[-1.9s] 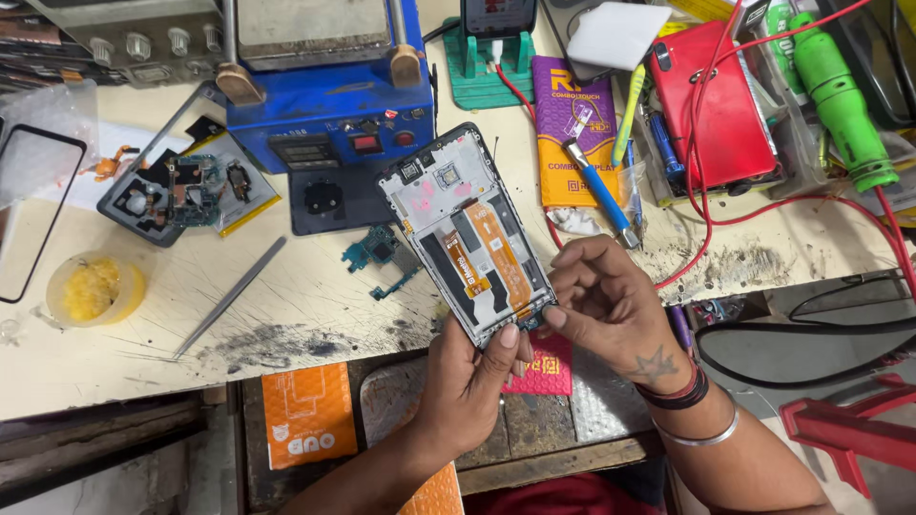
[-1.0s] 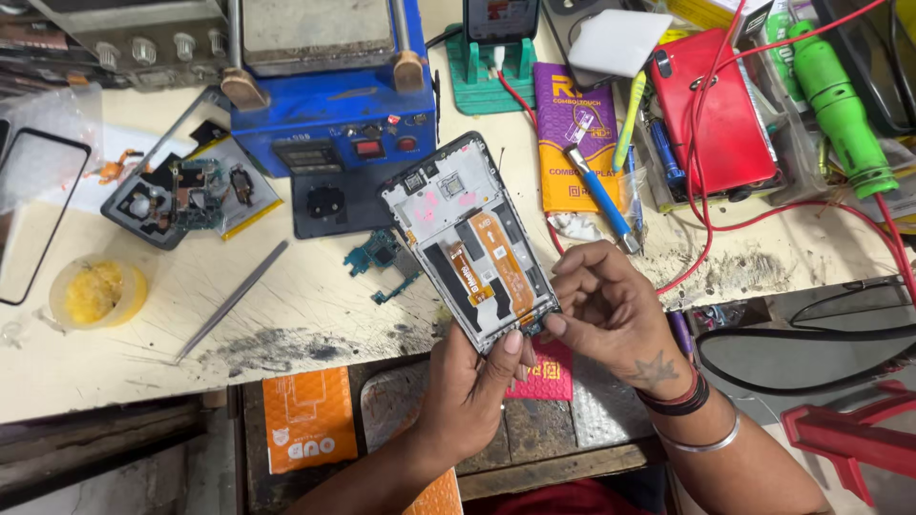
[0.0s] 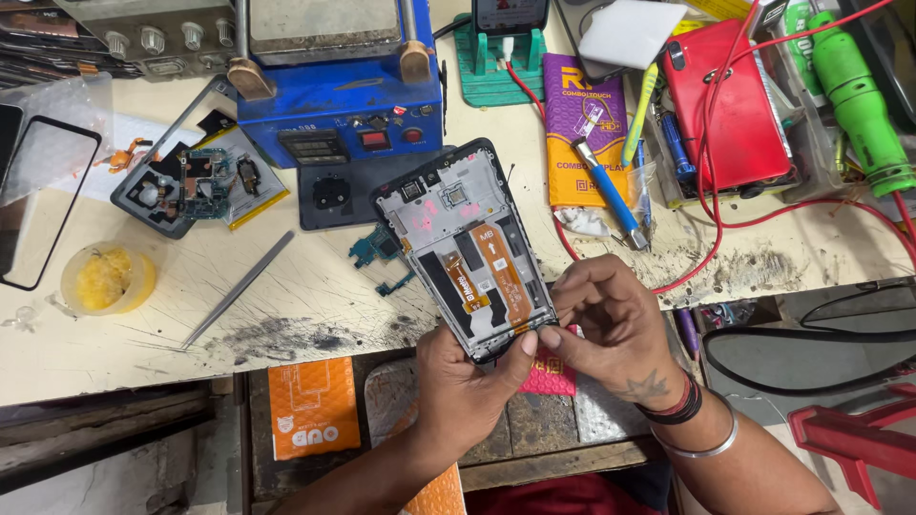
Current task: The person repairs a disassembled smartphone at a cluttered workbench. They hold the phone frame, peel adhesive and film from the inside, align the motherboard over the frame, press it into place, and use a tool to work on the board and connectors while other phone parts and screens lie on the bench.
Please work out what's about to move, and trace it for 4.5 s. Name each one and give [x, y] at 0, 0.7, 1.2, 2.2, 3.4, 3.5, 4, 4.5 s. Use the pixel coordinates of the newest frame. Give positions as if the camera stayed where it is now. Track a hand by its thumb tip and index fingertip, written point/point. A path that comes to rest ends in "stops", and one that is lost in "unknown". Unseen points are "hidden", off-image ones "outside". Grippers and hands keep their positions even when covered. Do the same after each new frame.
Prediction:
phone frame with orange flex cables: [464, 250] [461, 254] [461, 254] [461, 252] [478, 256] [480, 258] [501, 263] [522, 316]
left hand: [531, 337]/[529, 324] [526, 337]/[523, 322] [526, 338]/[524, 323] [525, 338]/[526, 320] [524, 345]/[519, 323] [525, 345]/[523, 325] [536, 355]/[537, 339] [503, 361]/[541, 297]
right hand: [550, 336]/[566, 287] [547, 337]/[559, 287] [544, 335]/[561, 291] [552, 329]/[559, 289] [564, 331]/[562, 291] [562, 330]/[560, 290] [564, 324]/[547, 273] [570, 362]/[565, 347]

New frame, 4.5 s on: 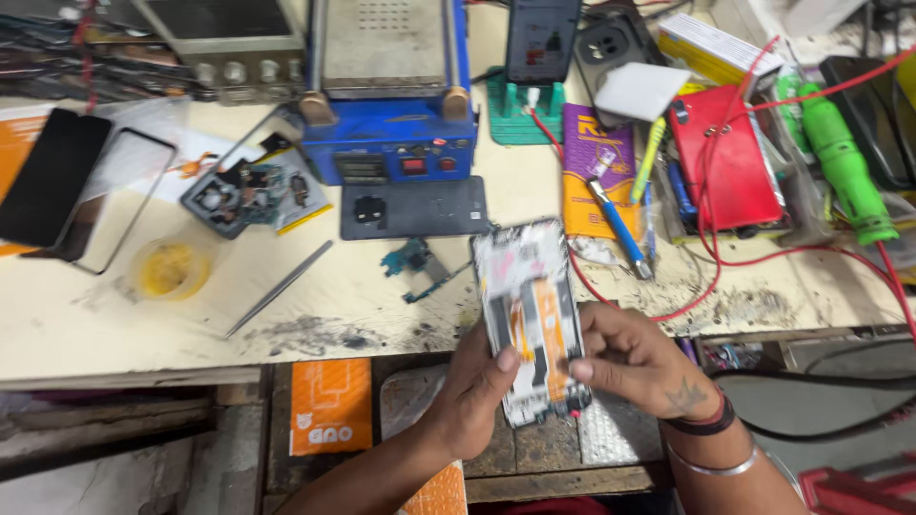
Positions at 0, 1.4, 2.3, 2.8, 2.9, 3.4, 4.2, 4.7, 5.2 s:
phone frame with orange flex cables: [531, 320] [505, 394] [484, 398] [510, 398] [512, 396] [511, 400] [498, 382] [502, 375] [503, 374]
blue motherboard with copper patch: [261, 193] [261, 193] [217, 176] [182, 144] [245, 169] [561, 295] [541, 286] [557, 284] [555, 288]
left hand: [513, 349]/[549, 303] [478, 369]/[543, 361] [473, 340]/[526, 341] [491, 371]/[542, 373] [490, 382]/[539, 376] [470, 379]/[540, 384] [456, 351]/[526, 339] [464, 350]/[533, 342] [463, 351]/[533, 344]
right hand: [571, 367]/[568, 355] [338, 263]/[345, 235] [183, 200]/[182, 158] [122, 160]/[124, 145] [133, 185]/[141, 166] [555, 309]/[566, 277] [572, 323]/[580, 297] [573, 293]/[600, 235] [571, 293]/[576, 262]

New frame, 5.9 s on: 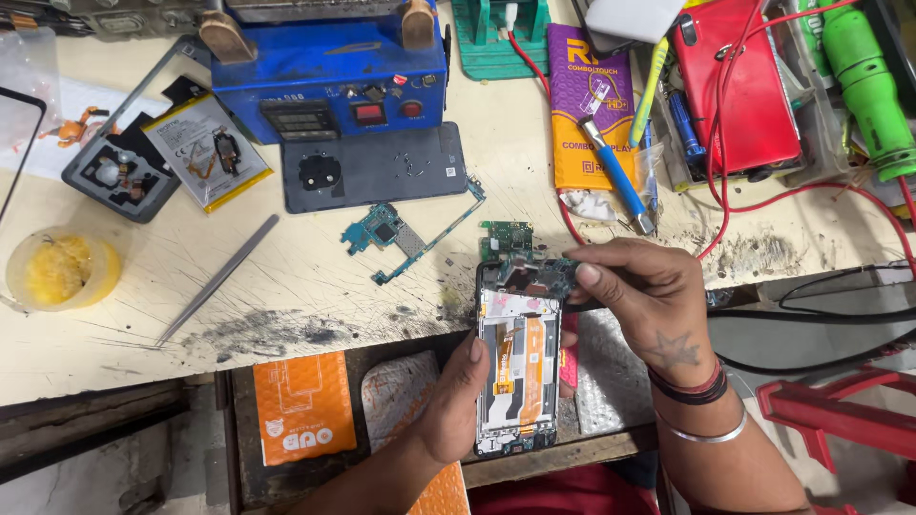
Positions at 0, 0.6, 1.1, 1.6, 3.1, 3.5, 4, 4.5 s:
blue motherboard with copper patch: [532, 278] [524, 288] [529, 283] [530, 279] [527, 289] [528, 290] [524, 290] [510, 289]
left hand: [469, 340]/[540, 315] [466, 337]/[542, 315] [466, 337]/[541, 316] [466, 337]/[542, 315] [473, 335]/[546, 312] [473, 335]/[541, 306] [474, 337]/[549, 323] [469, 336]/[541, 340]
right hand: [582, 275]/[574, 258] [577, 281]/[570, 266] [585, 271]/[575, 258] [588, 268]/[580, 255] [574, 276]/[570, 269] [575, 276]/[573, 268] [574, 275]/[575, 261] [543, 323]/[532, 285]

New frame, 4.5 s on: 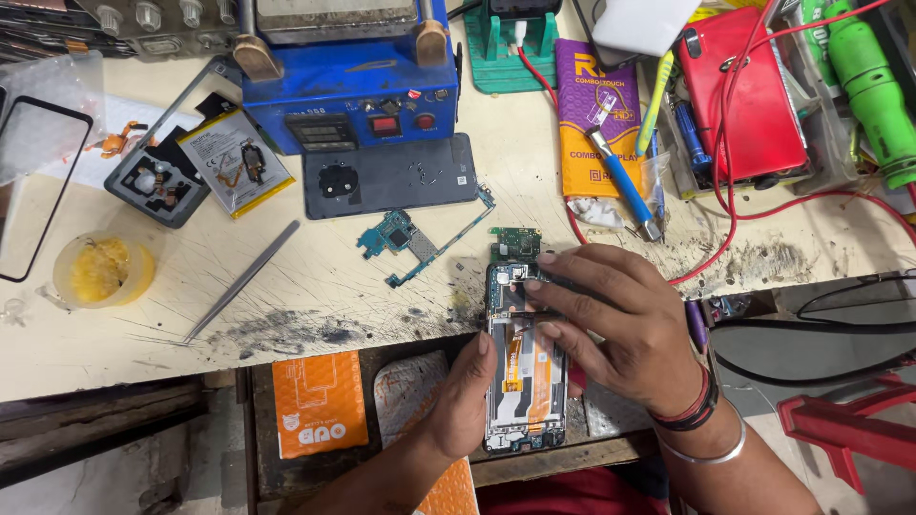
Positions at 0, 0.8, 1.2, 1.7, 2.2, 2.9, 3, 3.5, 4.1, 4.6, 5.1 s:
phone frame with orange flex cables: [527, 359] [527, 359] [523, 357] [541, 369] [535, 390] [515, 373] stops
blue motherboard with copper patch: [515, 289] [514, 290] [519, 288] [542, 305] [527, 332] [497, 318] stops
left hand: [476, 334]/[546, 340] [484, 335]/[553, 343] [476, 331]/[541, 318] [503, 350]/[557, 329] [515, 348]/[540, 349] [481, 339]/[511, 333] stops
right hand: [546, 322]/[535, 286] [541, 325]/[528, 286] [557, 315]/[551, 266] [570, 301]/[558, 277] [554, 326]/[542, 300] [551, 347]/[532, 281] [552, 346]/[533, 281] [553, 341]/[534, 281] [553, 345]/[534, 282] [552, 340]/[534, 287] [550, 333]/[534, 285]

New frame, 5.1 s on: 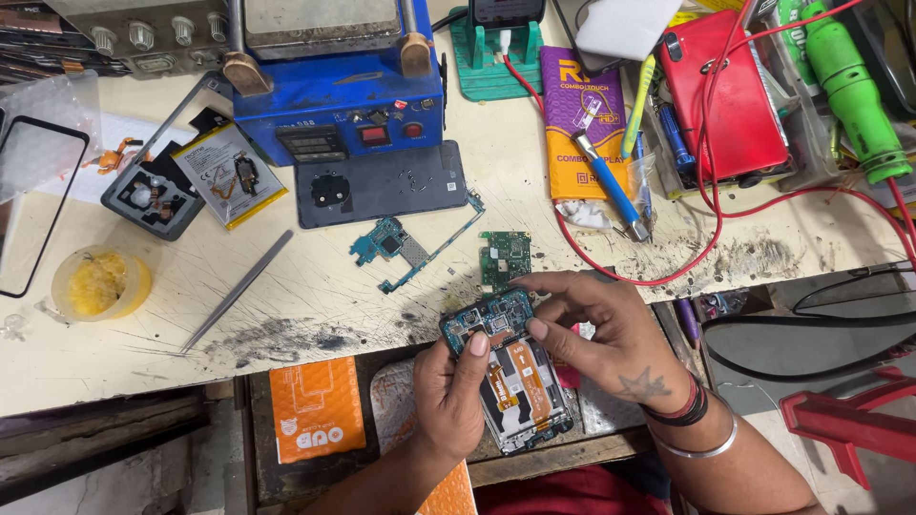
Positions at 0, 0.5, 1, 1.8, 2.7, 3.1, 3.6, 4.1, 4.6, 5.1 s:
phone frame with orange flex cables: [507, 370] [509, 370] [512, 371] [521, 387] [526, 391] [526, 391] [521, 396] stops
blue motherboard with copper patch: [488, 320] [491, 321] [494, 322] [485, 348] stops
left hand: [476, 341]/[505, 335] [482, 340]/[508, 335] [484, 341]/[509, 338] [507, 348]/[495, 327] [511, 350]/[503, 340] [510, 351]/[502, 340] [507, 353]/[496, 346] [509, 350]/[504, 347] [509, 345]/[502, 340] [513, 343]/[507, 340]
right hand: [536, 330]/[520, 285] [531, 328]/[523, 282] [534, 325]/[525, 285] [533, 347]/[515, 314] [529, 356]/[509, 323] stops

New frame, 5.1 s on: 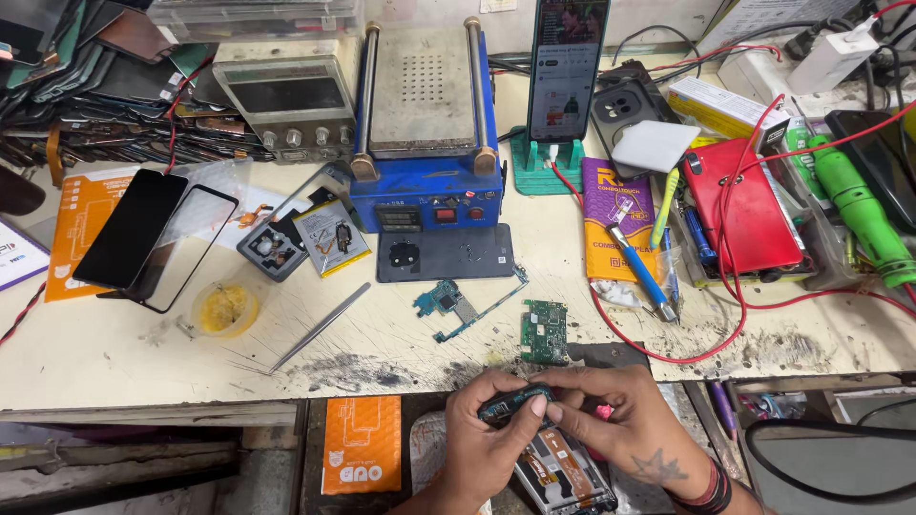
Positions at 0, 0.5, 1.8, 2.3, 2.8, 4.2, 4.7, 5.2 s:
left hand: [540, 399]/[535, 396] [538, 408]/[528, 403] [541, 406]/[534, 401] [540, 406]/[534, 399] [539, 405]/[530, 399] [541, 406]/[532, 399] [537, 407]/[528, 400] [541, 399]/[536, 372]
right hand: [553, 411]/[536, 377] [556, 411]/[539, 379] [557, 413]/[542, 378] [555, 413]/[539, 375] [555, 412]/[540, 375] [556, 413]/[541, 377] [554, 414]/[539, 377] [565, 398]/[548, 362]

